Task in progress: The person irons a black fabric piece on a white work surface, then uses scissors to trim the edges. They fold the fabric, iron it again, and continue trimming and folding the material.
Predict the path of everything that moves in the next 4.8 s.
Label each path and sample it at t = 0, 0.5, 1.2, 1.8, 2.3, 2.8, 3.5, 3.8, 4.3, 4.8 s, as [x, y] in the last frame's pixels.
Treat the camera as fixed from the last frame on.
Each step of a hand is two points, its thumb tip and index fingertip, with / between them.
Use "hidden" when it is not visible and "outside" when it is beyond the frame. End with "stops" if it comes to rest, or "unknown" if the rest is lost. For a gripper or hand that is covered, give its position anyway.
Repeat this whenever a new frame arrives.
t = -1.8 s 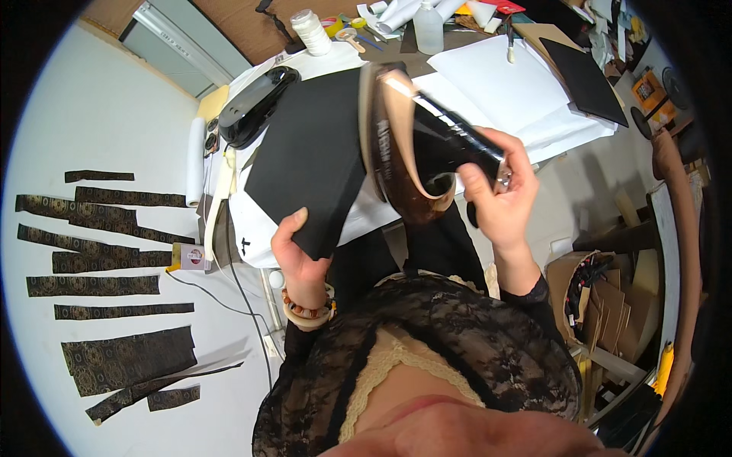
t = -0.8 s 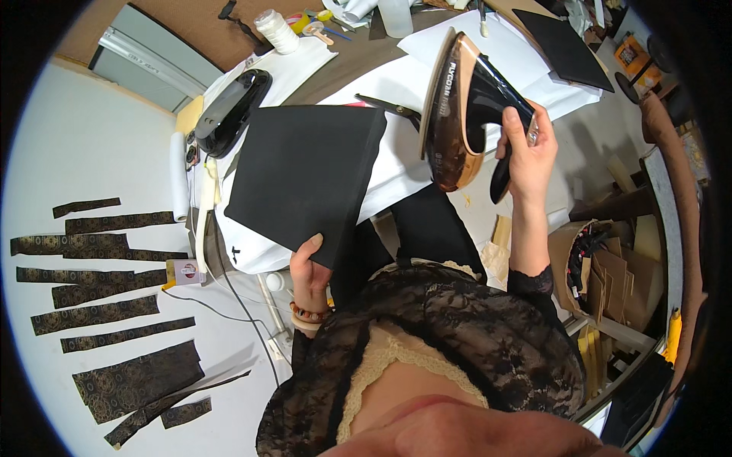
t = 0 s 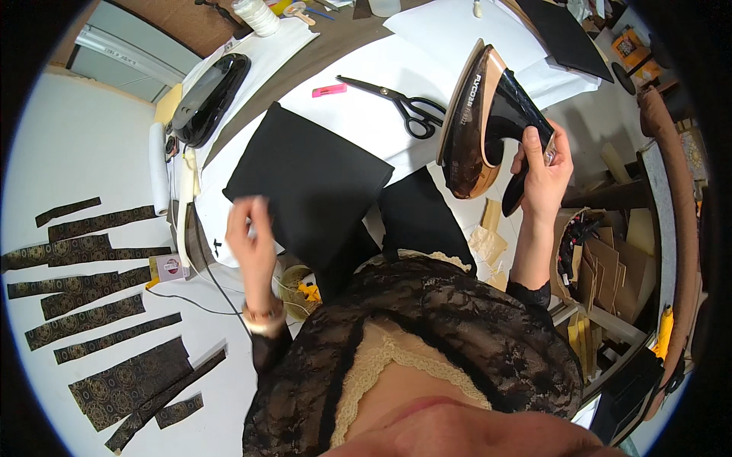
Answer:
black and copper cordless iron: [485, 123] [505, 139] [470, 131] [436, 88] [280, 184] [283, 174] [324, 181] [408, 136] [456, 136] [459, 144]
cardboard panel covered in black fabric: [309, 183] [290, 179] [229, 167] [208, 183] [199, 214] [201, 202] [177, 189] [181, 194] [231, 216] [288, 194]
left hand: [261, 201]/[265, 207] [387, 150]/[373, 155] [138, 97]/[166, 124] [86, 130]/[129, 134] [82, 137]/[135, 155] [100, 138]/[148, 157] [60, 201]/[113, 194] [56, 264]/[97, 240] [199, 277]/[221, 265] [336, 257]/[337, 262]
right hand: [527, 126]/[532, 118] [539, 148]/[546, 138] [518, 134]/[520, 118] [546, 137]/[529, 57] [342, 187]/[347, 96] [336, 172]/[348, 104] [371, 167]/[379, 117] [476, 157]/[489, 109] [512, 151]/[520, 131] [504, 156]/[514, 139]

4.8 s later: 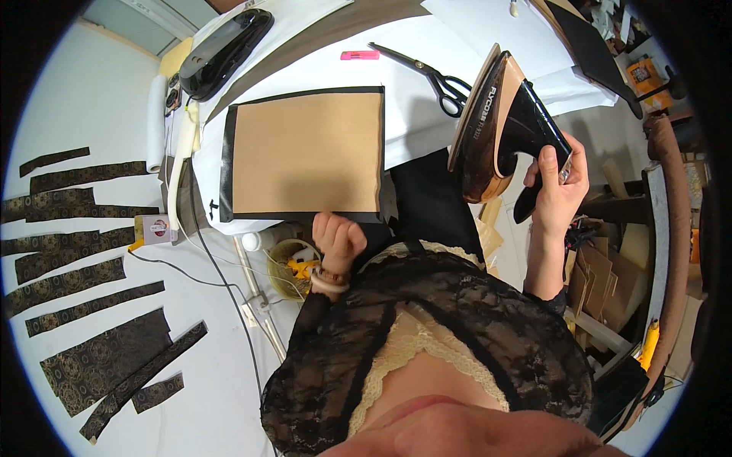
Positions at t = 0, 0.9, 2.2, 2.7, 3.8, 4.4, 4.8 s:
black and copper cordless iron: [501, 126] [460, 147] [487, 116] [513, 106] [514, 126] [494, 121] [490, 131]
cardboard panel covered in black fabric: [304, 154] [290, 111] [295, 117] [315, 138] [317, 132] [302, 127] [302, 128]
left hand: [349, 227]/[349, 233] [361, 185]/[347, 164] [365, 207]/[359, 192] [315, 188]/[318, 166] [301, 169]/[294, 172] [385, 113]/[380, 119] [393, 119]/[388, 123]
right hand: [546, 145]/[553, 132] [508, 123]/[489, 130] [544, 96]/[521, 99] [552, 112]/[552, 101] [529, 141]/[536, 120] [489, 127]/[494, 107] [498, 137]/[503, 116]

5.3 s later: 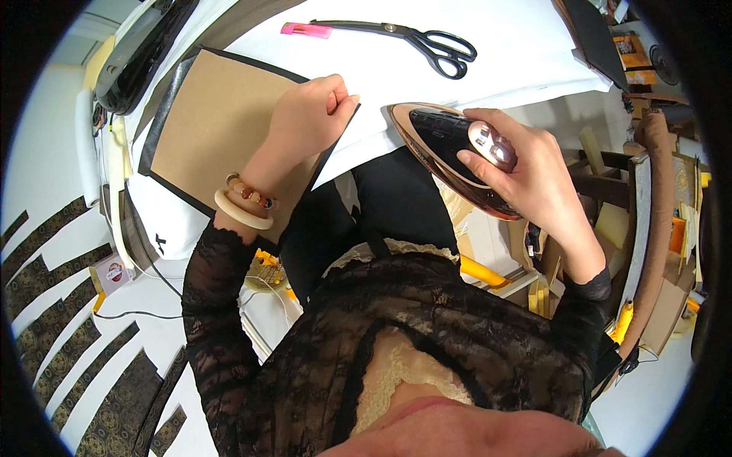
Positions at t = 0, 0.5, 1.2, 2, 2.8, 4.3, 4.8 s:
black and copper cordless iron: [455, 152] [438, 140] outside [125, 33] stops
cardboard panel covered in black fabric: [234, 135] [234, 134] [231, 135] [252, 132] [132, 248] [127, 304] [130, 305]
black tailor's scissors: [406, 34] [406, 34] [406, 34] [406, 34] [406, 34] [293, 68] [266, 83]
left hand: [349, 98]/[335, 107] [352, 100]/[335, 107] [364, 136]/[343, 115] [276, 201]/[284, 186] [266, 239]/[258, 229] [224, 250]/[207, 238] [229, 250]/[212, 240]
right hand: [469, 155]/[475, 122] [450, 145]/[449, 104] unknown

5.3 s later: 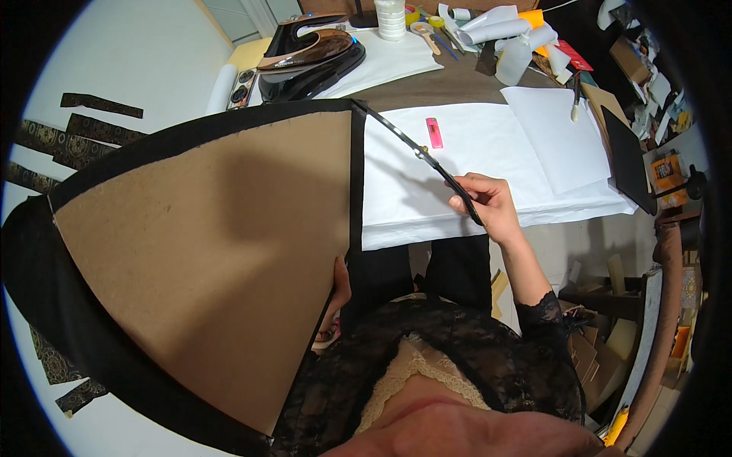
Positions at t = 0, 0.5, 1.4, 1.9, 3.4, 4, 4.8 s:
cardboard panel covered in black fabric: [215, 254] [216, 252] [225, 233] [363, 190] [370, 188] [370, 188] [365, 183]
black tailor's scissors: [429, 159] [429, 160] [460, 154] [502, 170] [519, 156] [510, 151] [510, 151]
left hand: [336, 261]/[321, 245] [335, 260]/[320, 246] [342, 261]/[328, 245] [379, 240]/[371, 221] [254, 251]/[262, 252] [289, 283]/[295, 294] [394, 207]/[390, 184]
right hand: [447, 203]/[446, 184] [449, 203]/[447, 187] [471, 199]/[475, 178] [515, 216]/[527, 192] [527, 191]/[535, 177] [471, 179]/[469, 165] [315, 27]/[300, 5]

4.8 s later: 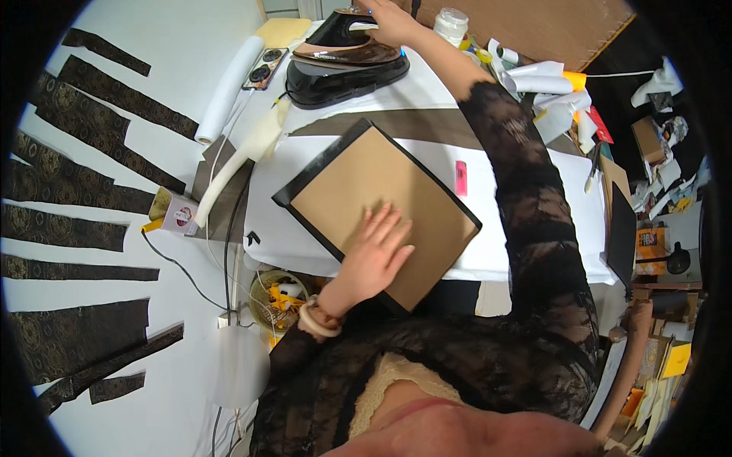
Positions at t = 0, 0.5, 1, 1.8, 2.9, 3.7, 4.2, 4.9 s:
black and copper cordless iron: [345, 41] [481, 77] [524, 276] [498, 266] [469, 226] [444, 239] [450, 230] [428, 248]
cardboard panel covered in black fabric: [377, 211] [382, 212] [378, 212] [380, 216] [365, 185] [363, 191] [371, 180] [365, 185]
left hand: [407, 248]/[407, 223] [434, 230]/[433, 220] [470, 219]/[460, 218] [460, 211]/[460, 201] [398, 261]/[379, 258] [384, 247]/[370, 247] [393, 251]/[382, 254] [375, 263]/[362, 264]
right hand: [365, 26]/outside [484, 40]/[500, 22] [536, 256]/[546, 243] [505, 245]/[516, 234] [471, 261]/[474, 233] [451, 270]/[459, 240] [456, 263]/[454, 233] [428, 281]/[436, 251]

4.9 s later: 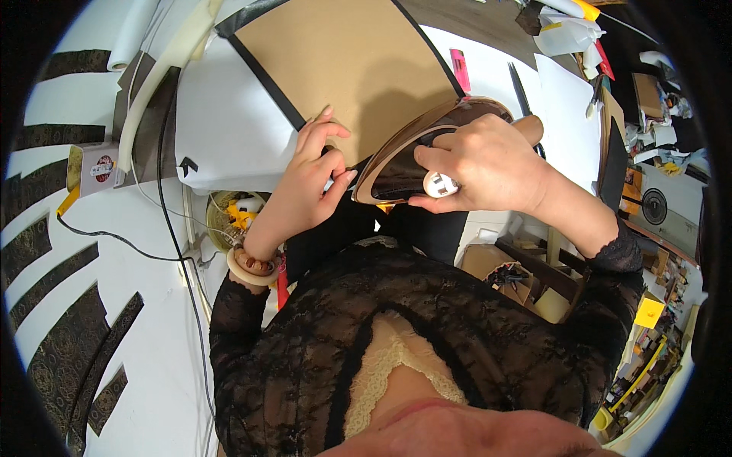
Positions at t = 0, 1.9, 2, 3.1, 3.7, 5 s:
black and copper cordless iron: [423, 154] [362, 163] [364, 163] [392, 135] [565, 115] [619, 213]
cardboard panel covered in black fabric: [341, 74] [341, 74] [341, 74] [341, 74] [362, 63] [525, 85]
left hand: [352, 173]/[335, 176] [306, 114]/[317, 104] [306, 114]/[317, 104] [301, 111]/[316, 106] [379, 164]/[406, 120] [142, 153]/[207, 70]
right hand: [427, 199]/[439, 161] [361, 188]/[368, 155] [363, 187]/[371, 154] [393, 155]/[405, 118] [590, 121]/[602, 113] [637, 269]/[637, 221]

